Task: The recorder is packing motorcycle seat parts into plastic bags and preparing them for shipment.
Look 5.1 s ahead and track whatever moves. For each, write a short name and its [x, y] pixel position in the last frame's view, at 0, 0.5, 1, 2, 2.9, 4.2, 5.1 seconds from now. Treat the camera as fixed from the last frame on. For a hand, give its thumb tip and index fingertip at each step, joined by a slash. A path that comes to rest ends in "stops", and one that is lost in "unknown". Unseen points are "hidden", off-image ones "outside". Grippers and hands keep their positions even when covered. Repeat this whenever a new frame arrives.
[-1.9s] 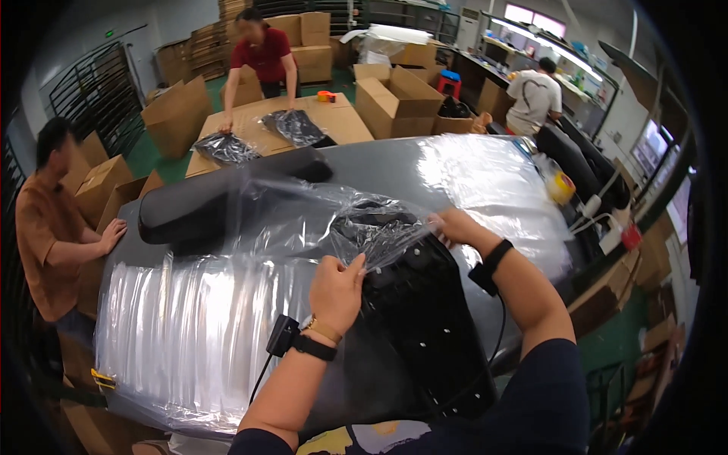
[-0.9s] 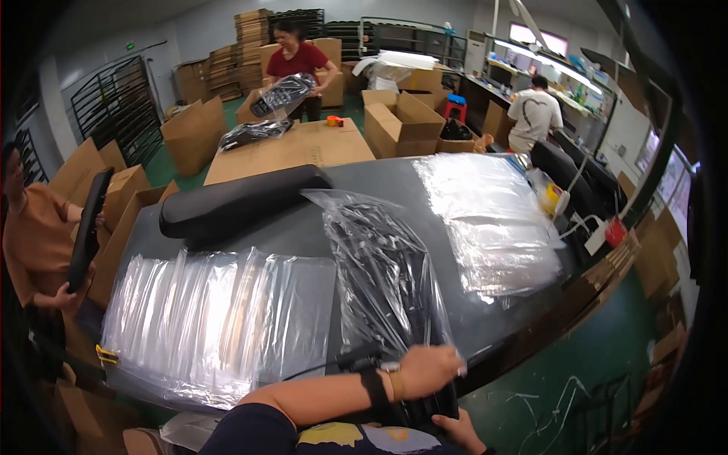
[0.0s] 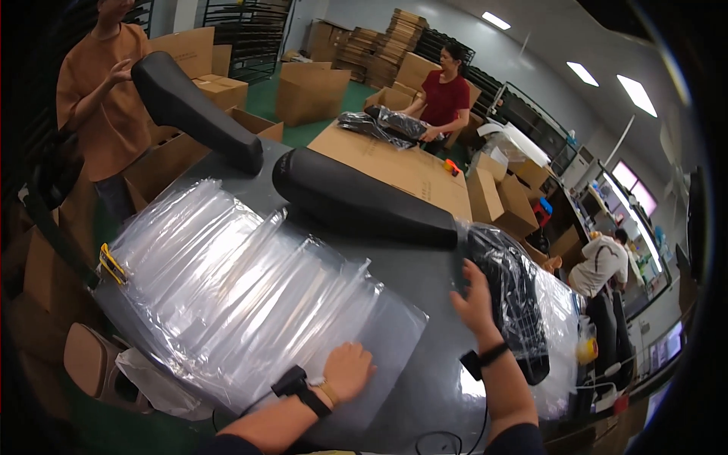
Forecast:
black motorcycle seat: [362, 201] [357, 198] [453, 335] [474, 391] stops
clear plastic bag: hidden [337, 335] [331, 310] [332, 327] [350, 317] [356, 316] [374, 304]
left hand: [376, 371]/[364, 363] [396, 381]/[385, 371] [391, 362]/[383, 354] [361, 352]/[368, 354] [299, 363]/[290, 357] [382, 328]/[357, 340] [403, 309]/[395, 315]
right hand: [454, 295]/[466, 261] [393, 228]/[390, 194] [487, 348]/[484, 321] [368, 352]/[378, 358] [416, 292]/[431, 278] [462, 269]/[471, 266] [473, 314]/[476, 304]

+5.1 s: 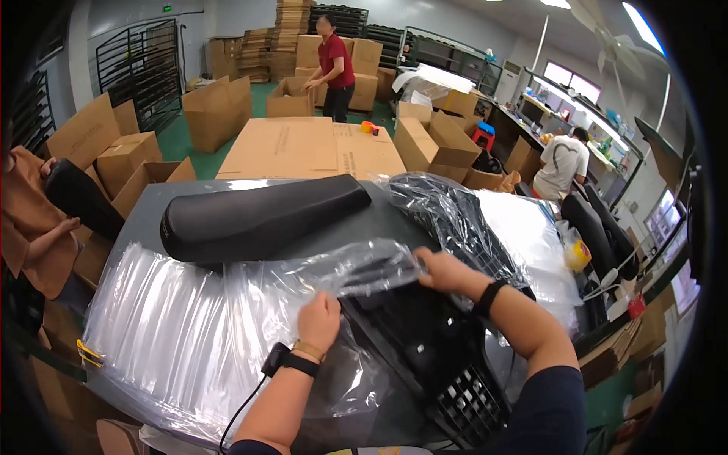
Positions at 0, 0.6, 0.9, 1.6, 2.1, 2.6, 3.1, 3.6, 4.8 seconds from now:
black motorcycle seat: [457, 227] [457, 227] [457, 227] [457, 227] [457, 227] [457, 227] [464, 239] [424, 205] [292, 162]
clear plastic bag: [450, 221] [450, 221] [450, 221] [450, 221] [450, 221] [450, 221] [457, 230] [415, 193] [287, 159]
black motorcycle seat: [427, 353] [427, 353] [454, 380] [425, 363] [374, 203] [287, 126] stops
clear plastic bag: [324, 296] [368, 284] [376, 293] [401, 319] [367, 195] [282, 125] stops
black motorcycle seat: [262, 218] [262, 218] [262, 218] [262, 218] [262, 218] [262, 218] [262, 218] [262, 218] [380, 250]
left hand: [335, 297]/[331, 306] [409, 324]/[410, 312] [433, 365]/[439, 354] [464, 431]/[486, 417] [362, 382]/[360, 356] [358, 398]/[347, 388] [307, 387]/[299, 385] [354, 405]/[341, 402] [332, 364]/[327, 369]
right hand: [419, 274]/[420, 262] [497, 394]/[491, 403] outside/[459, 454] [470, 454]/[450, 440] [438, 270]/[422, 263] [457, 307]/[445, 308] [514, 305]/[506, 309] [480, 263]/[469, 263] [433, 272]/[428, 236]

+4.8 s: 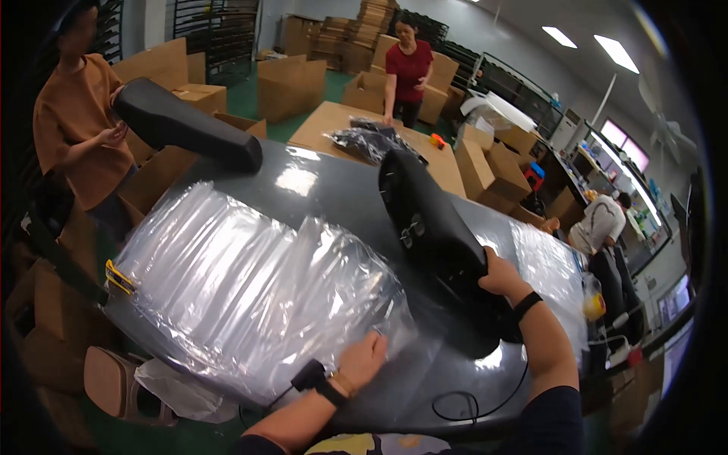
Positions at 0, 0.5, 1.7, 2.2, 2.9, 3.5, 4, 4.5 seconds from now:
black motorcycle seat: [446, 250] [482, 363] [470, 356] [470, 356] [470, 356] [470, 356] [466, 363] [472, 357]
clear plastic bag: [341, 296] [323, 306] [432, 266] [413, 246] [430, 260] [526, 273] [552, 299] [605, 315]
left hand: [386, 341]/[377, 345] [238, 247]/[249, 244] [344, 293]/[345, 293] [407, 288]/[404, 287] [428, 312]/[421, 311] [477, 308]/[477, 305] [489, 310]/[485, 307] [475, 359]/[476, 357]
right hand: [485, 280]/[487, 249] [517, 400]/[509, 382] [487, 245]/[496, 249] [471, 257]/[475, 263] [471, 295]/[470, 284] [529, 357]/[523, 354] outside/[479, 445] outside/[453, 448]

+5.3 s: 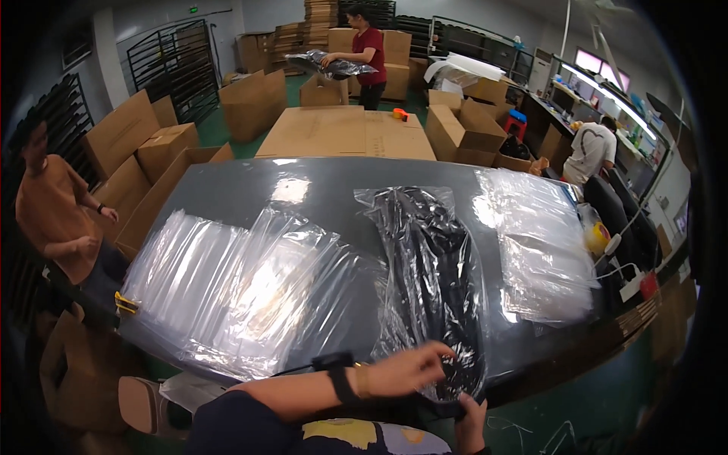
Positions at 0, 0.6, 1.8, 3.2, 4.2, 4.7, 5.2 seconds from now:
black motorcycle seat: [432, 290] [401, 220] [362, 117] stops
clear plastic bag: [427, 284] [399, 216] [358, 115] stops
left hand: [439, 375]/[450, 355] [329, 338]/[316, 315] [346, 337]/[332, 310] [345, 375]/[337, 354] [345, 376]/[341, 359] [345, 376]/[344, 366] [345, 377]/[344, 367]
right hand: [461, 397]/[467, 378] [454, 297]/[453, 283] [437, 347]/[435, 344] [436, 348]/[435, 345] [441, 351]/[439, 347] stops

